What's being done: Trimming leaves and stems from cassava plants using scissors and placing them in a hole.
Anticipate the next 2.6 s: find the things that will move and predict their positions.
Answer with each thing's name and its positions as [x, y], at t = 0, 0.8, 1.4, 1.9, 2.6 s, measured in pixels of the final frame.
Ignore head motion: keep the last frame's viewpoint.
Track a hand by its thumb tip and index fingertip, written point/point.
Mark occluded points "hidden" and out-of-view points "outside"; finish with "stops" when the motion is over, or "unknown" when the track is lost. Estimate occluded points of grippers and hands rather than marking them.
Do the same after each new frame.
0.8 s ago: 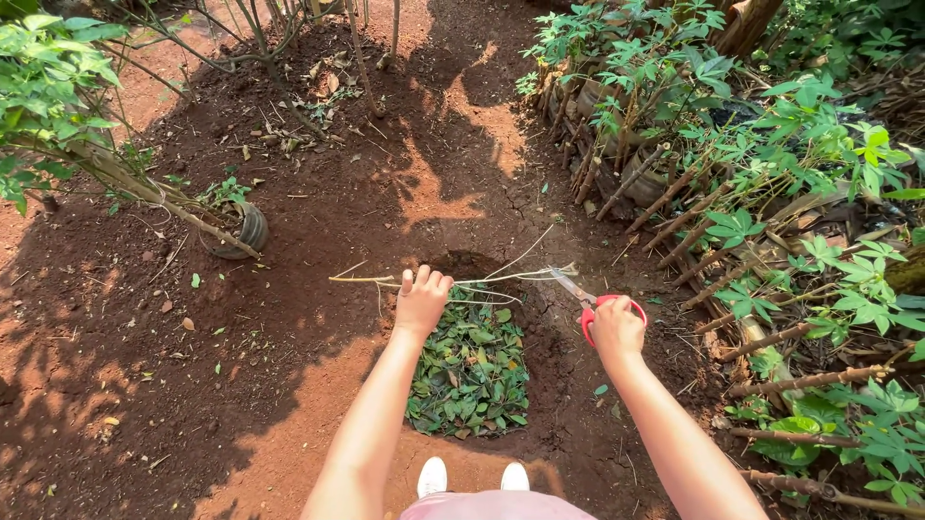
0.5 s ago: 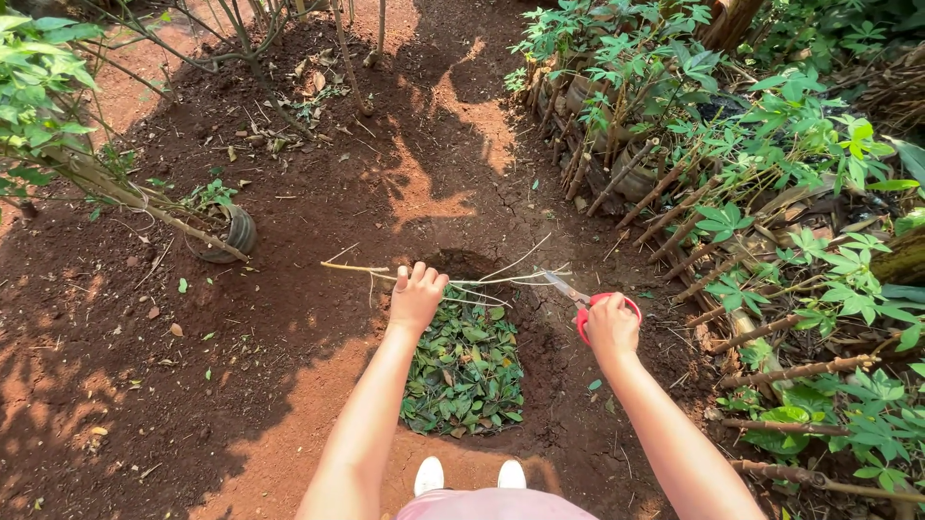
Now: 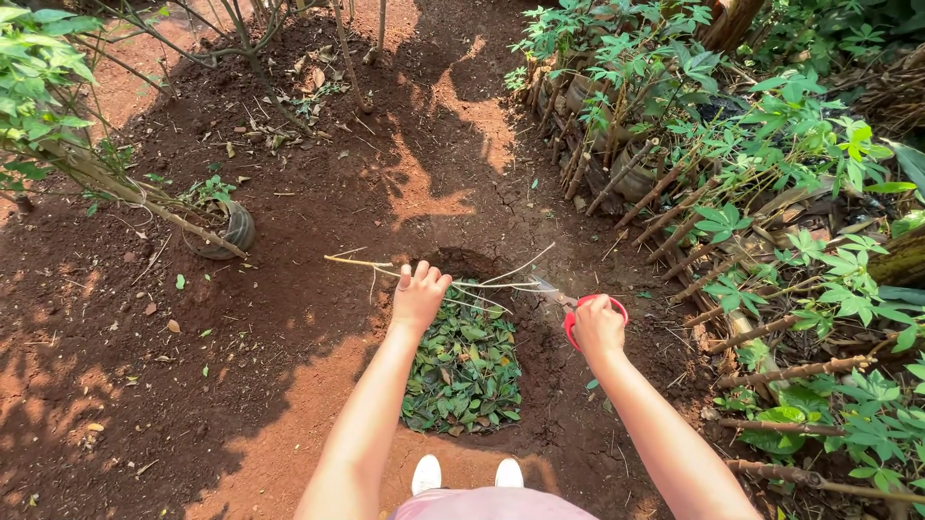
red-handled scissors: [574, 303] [568, 296] [558, 285] [569, 279] [544, 289]
thin bare branching stem: [448, 283] [436, 288] [448, 306] [439, 289] [436, 279]
left hand: [436, 284]/[444, 280] [440, 286]/[443, 283] [458, 300]/[461, 302] [448, 291]/[451, 289] [442, 284]/[448, 279]
right hand: [585, 314]/[600, 310] [561, 309]/[600, 300] [573, 289]/[585, 294] [585, 280]/[597, 277] [557, 290]/[568, 283]

